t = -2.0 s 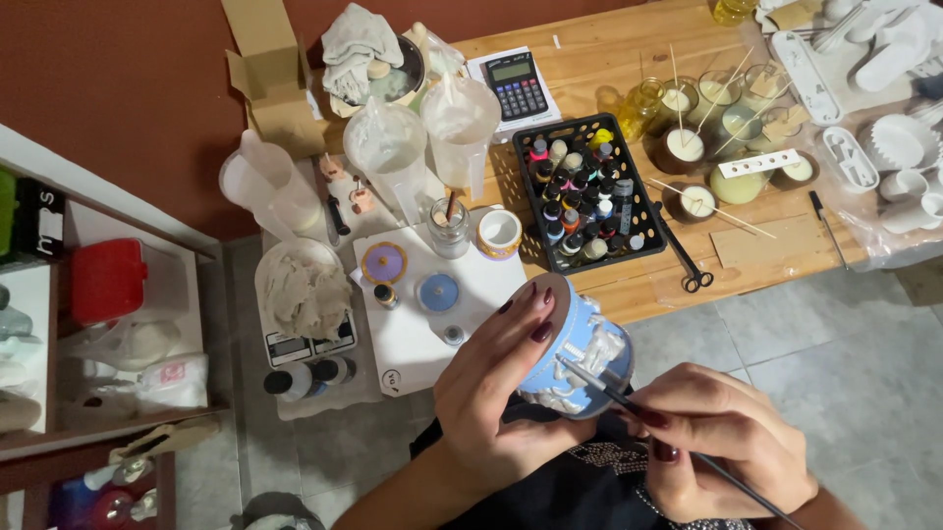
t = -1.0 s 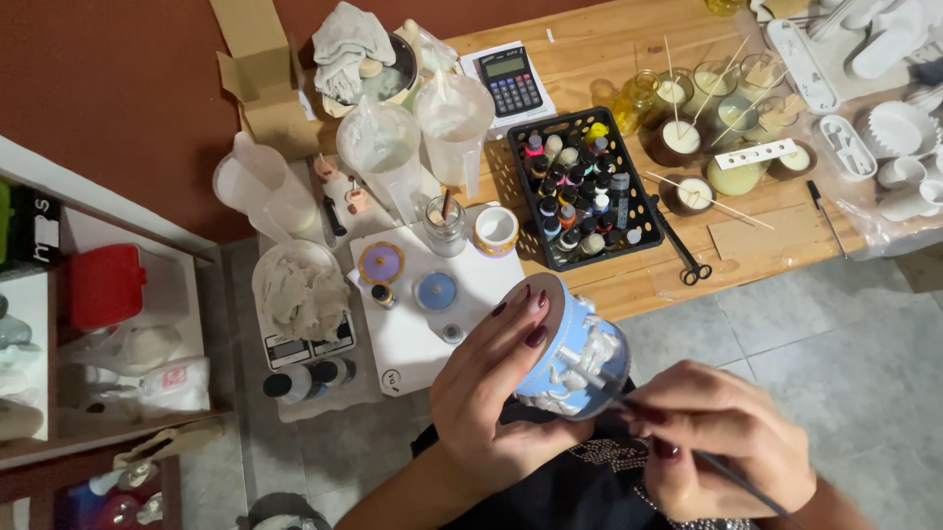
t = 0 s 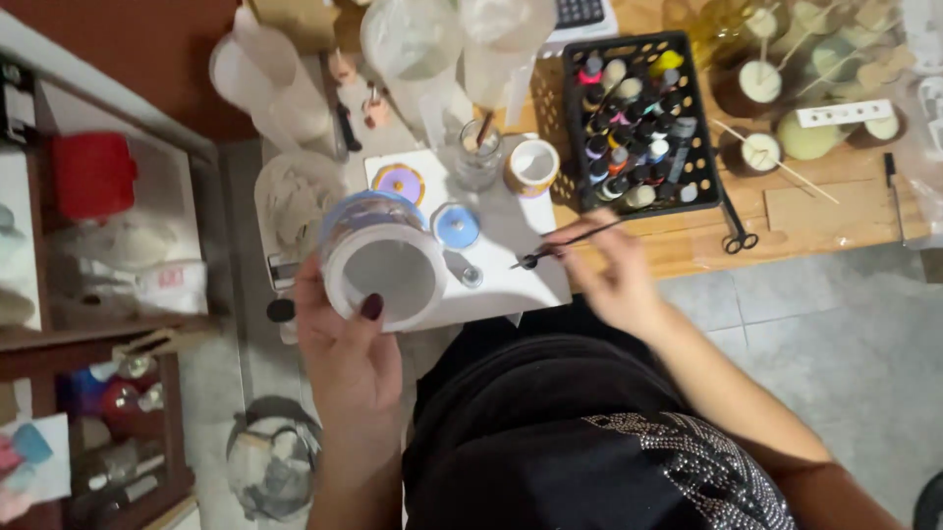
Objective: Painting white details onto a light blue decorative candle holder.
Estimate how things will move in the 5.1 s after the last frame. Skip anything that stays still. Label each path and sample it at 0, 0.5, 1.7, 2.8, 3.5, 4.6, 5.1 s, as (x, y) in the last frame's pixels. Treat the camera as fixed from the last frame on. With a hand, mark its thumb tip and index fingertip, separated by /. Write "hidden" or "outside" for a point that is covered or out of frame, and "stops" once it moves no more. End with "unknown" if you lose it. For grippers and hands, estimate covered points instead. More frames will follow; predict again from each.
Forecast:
light blue decorative candle holder: (383, 262) (415, 288) (585, 287) (600, 294) (601, 294) (602, 299) (608, 302)
thin black paintbrush: (572, 240) (489, 282) (769, 417) (753, 434) (726, 444) (765, 413) (760, 432)
left hand: (382, 304)/(324, 246) (394, 308)/(376, 266) (594, 325)/(539, 259) (609, 338)/(561, 266) (619, 335)/(561, 266) (608, 336)/(559, 267) (619, 338)/(563, 272)
right hand: (564, 252)/(555, 240) (481, 288)/(479, 280) (720, 374)/(766, 384) (664, 372)/(705, 388) (638, 389)/(684, 397) (686, 360)/(701, 375) (684, 376)/(690, 381)

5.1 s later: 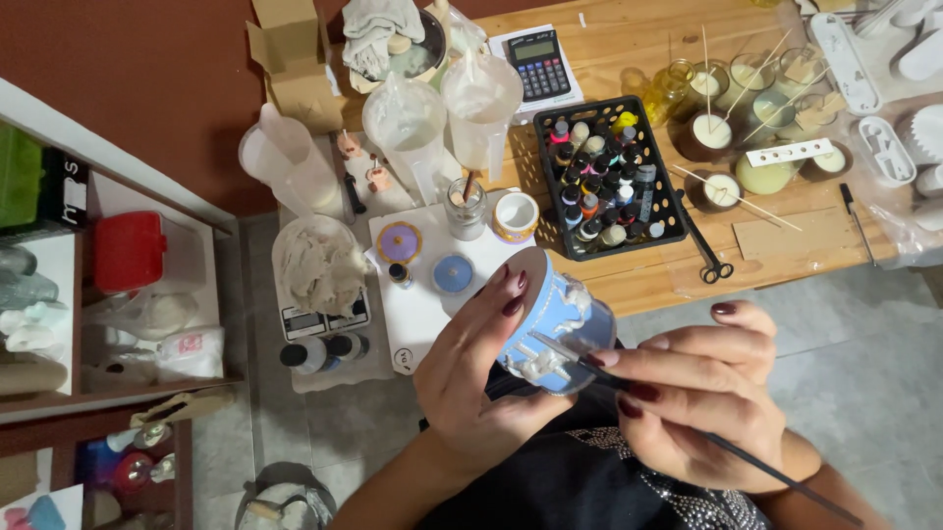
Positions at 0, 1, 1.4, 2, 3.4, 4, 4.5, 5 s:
light blue decorative candle holder: (557, 325) (556, 330) (561, 337) (562, 341) (567, 345) stops
thin black paintbrush: (693, 427) (720, 388) (725, 399) (729, 371) (726, 384) (727, 374) (719, 397) (696, 425)
left hand: (576, 358)/(512, 301) (573, 366)/(516, 313) (581, 369)/(523, 321) (576, 375)/(520, 319) (582, 380)/(526, 325) (579, 384)/(522, 329) (582, 381)/(527, 327) (588, 378)/(527, 327)
right hand: (628, 385)/(634, 389) (665, 365)/(691, 364) (655, 368)/(691, 367) (688, 361)/(713, 354) (678, 359)/(711, 355) (673, 350)/(703, 350) (671, 364)/(703, 363) (648, 397)/(638, 399)

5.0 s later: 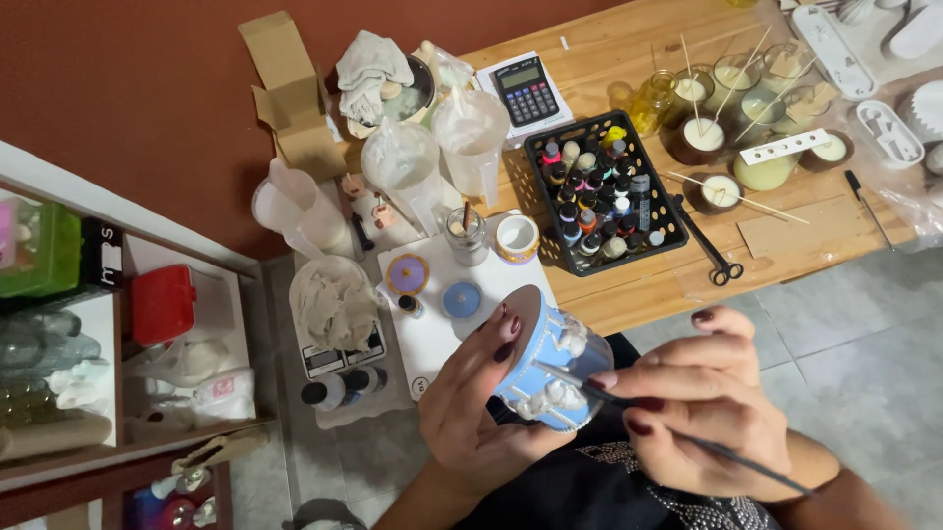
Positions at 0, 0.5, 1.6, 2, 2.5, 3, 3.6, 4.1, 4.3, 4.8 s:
light blue decorative candle holder: (553, 362) (549, 365) (436, 335) (415, 351) (423, 349) (456, 343) (520, 365) stops
thin black paintbrush: (681, 433) (685, 406) (650, 259) (502, 328) (568, 295) (668, 244) (652, 461) (670, 451) (655, 468) (676, 446)
left hand: (577, 393)/(507, 349) (566, 397)/(501, 349) (476, 396)/(393, 332) (446, 381)/(367, 349) (454, 380)/(380, 345) (482, 377)/(414, 332) (561, 396)/(475, 357) stops
right hand: (632, 408)/(624, 410) (650, 388)/(665, 385) (619, 241)/(614, 239) (490, 349)/(487, 342) (489, 364)/(482, 351) (653, 247)/(647, 239) (606, 434)/(636, 437) (619, 416)/(640, 424) (600, 439)/(630, 438) (626, 415)/(641, 418)

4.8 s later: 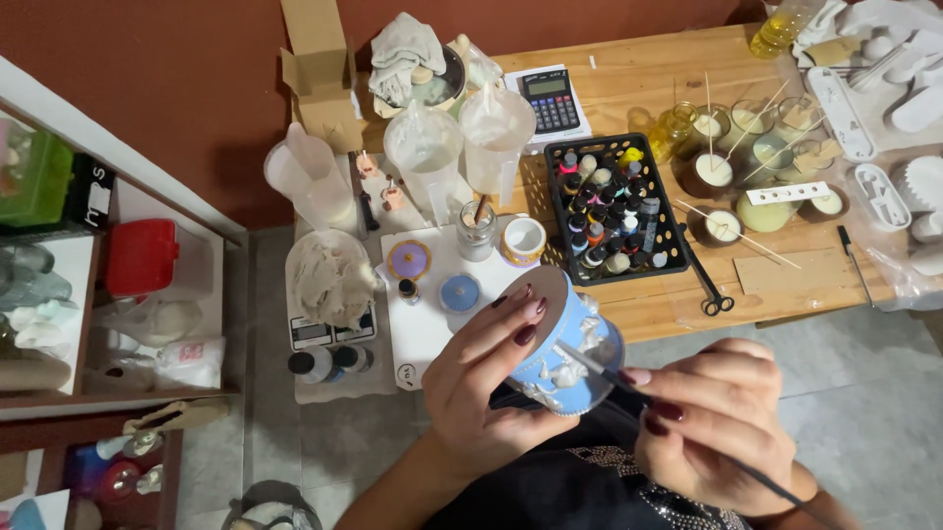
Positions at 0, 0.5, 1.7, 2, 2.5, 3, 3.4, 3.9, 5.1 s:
light blue decorative candle holder: (564, 343) (570, 346) (577, 350) (577, 350) (574, 345) (570, 347) (563, 341) (589, 358) (585, 347)
thin black paintbrush: (698, 437) (716, 437) (719, 455) (722, 457) (721, 456) (721, 456) (798, 439) (760, 386) (700, 455)
left hand: (590, 377)/(527, 328) (588, 385)/(530, 337) (597, 391)/(541, 339) (595, 389)/(542, 338) (588, 387)/(545, 334) (587, 383)/(543, 334) (575, 388)/(523, 327) (606, 413)/(553, 302) (597, 389)/(561, 314)
right hand: (648, 405)/(667, 408) (657, 399)/(674, 400) (668, 419)/(701, 421) (668, 425)/(705, 424) (660, 413)/(703, 419) (663, 415)/(703, 422) (798, 452)/(826, 436) (722, 392)/(755, 373) (651, 433)/(675, 415)

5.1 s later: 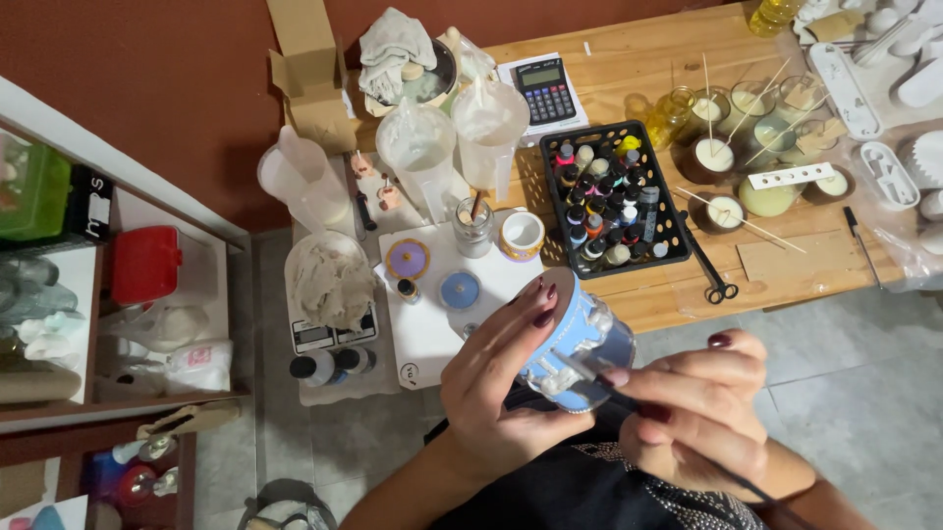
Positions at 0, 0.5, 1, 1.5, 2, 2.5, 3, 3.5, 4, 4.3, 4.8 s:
thin black paintbrush: (693, 448) (692, 449) (727, 418) (731, 425) (738, 421) (764, 335) (757, 413) (714, 449) (708, 447) stops
left hand: (591, 382)/(549, 309) (590, 386)/(541, 317) (594, 385)/(538, 320) (597, 386)/(544, 321) (594, 387)/(544, 323) (596, 422)/(537, 306) (604, 398)/(539, 315) (601, 386)/(550, 327) stops
right hand: (643, 427)/(668, 408) (643, 425)/(677, 411) (659, 379)/(664, 382) (667, 388)/(654, 385) (674, 395)/(699, 375) (732, 340)/(742, 323) (710, 404)/(741, 379) (665, 413)/(667, 402) (668, 427)/(653, 405) (663, 413)/(644, 406) (652, 419)/(626, 400)

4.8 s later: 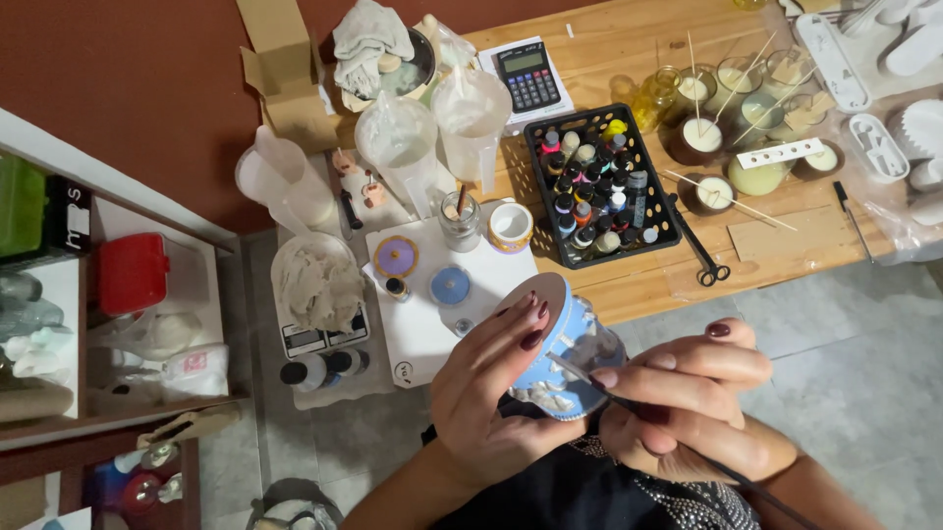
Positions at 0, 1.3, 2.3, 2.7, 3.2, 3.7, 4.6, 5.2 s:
light blue decorative candle holder: (567, 347) (408, 349) (529, 357) (531, 358) (533, 357) (534, 359) (535, 364) (540, 364)
thin black paintbrush: (693, 449) (483, 321) (678, 462) (680, 457) (683, 460) (679, 464) (705, 455) (732, 433)
left hand: (592, 386)/(535, 330) (440, 379)/(367, 333) (562, 399)/(491, 352) (560, 402)/(496, 356) (563, 401)/(496, 358) (568, 405)/(497, 358) (564, 405)/(502, 363) (568, 407)/(506, 361)
right hand: (640, 425)/(615, 402) (475, 345)/(469, 330) (629, 441)/(666, 436) (622, 434)/(653, 425) (621, 430)/(649, 423) (613, 435)/(650, 431) (635, 423)/(663, 415) (652, 401)/(677, 390)

